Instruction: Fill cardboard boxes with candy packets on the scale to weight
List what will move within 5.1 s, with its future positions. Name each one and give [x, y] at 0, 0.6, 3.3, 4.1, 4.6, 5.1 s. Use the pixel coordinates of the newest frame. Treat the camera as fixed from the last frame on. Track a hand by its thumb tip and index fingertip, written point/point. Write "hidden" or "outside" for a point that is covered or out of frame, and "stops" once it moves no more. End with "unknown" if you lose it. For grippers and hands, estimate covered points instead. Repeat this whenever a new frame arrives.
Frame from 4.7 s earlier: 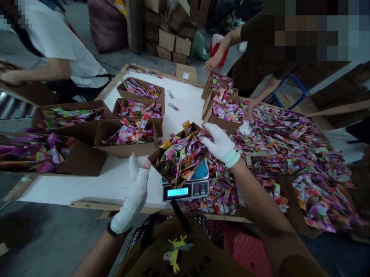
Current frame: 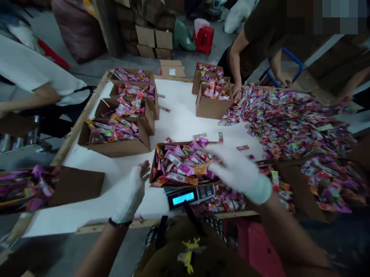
right hand: [201, 166]/[196, 154] [189, 169]/[185, 157] [198, 171]/[196, 151] unknown

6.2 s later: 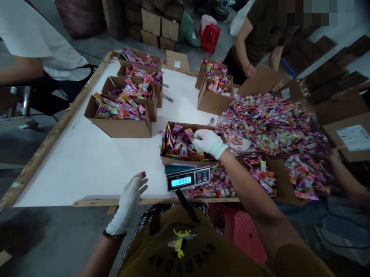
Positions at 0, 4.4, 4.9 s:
open cardboard box of candy packets: [216, 94] [199, 141] [199, 145]
right hand: [196, 140]/[197, 144] [213, 153]/[206, 149] unknown

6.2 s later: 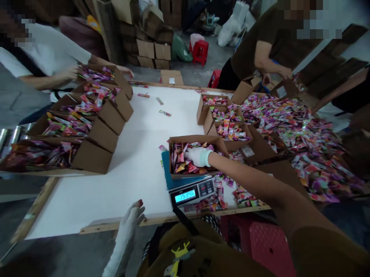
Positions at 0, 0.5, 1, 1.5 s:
handful of candy packets: hidden hidden [245, 180] [240, 138]
left hand: [138, 204]/[140, 202] [148, 198]/[148, 197] [154, 200]/[152, 200] [156, 196]/[155, 193]
right hand: [192, 161]/[185, 157] [245, 156]/[245, 150] [226, 180]/[228, 180] [247, 151]/[243, 146]

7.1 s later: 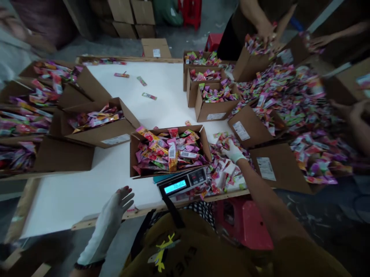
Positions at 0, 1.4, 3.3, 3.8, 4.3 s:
open cardboard box of candy packets: [217, 102] [217, 102] [217, 114] [217, 118] hidden
small bunch of candy packets: [224, 142] [231, 138] hidden hidden hidden
left hand: [120, 191]/[126, 190] [105, 151]/[117, 151] [178, 110]/[178, 112] unknown
right hand: [222, 150]/[224, 143] [229, 143]/[225, 143] [216, 129]/[215, 129] [215, 139]/[211, 140] [180, 169]/[176, 160]

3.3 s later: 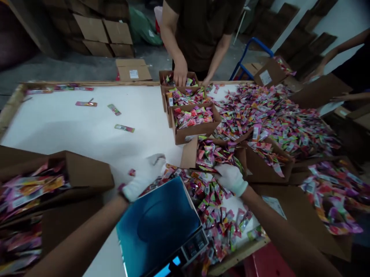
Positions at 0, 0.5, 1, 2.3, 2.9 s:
open cardboard box of candy packets: [215, 157] [223, 186] hidden outside outside
bunch of green and purple candy packets: hidden hidden hidden outside [170, 262]
right hand: [215, 174]/[214, 172] [223, 217]/[216, 216] outside outside/[300, 271] outside/[170, 263]

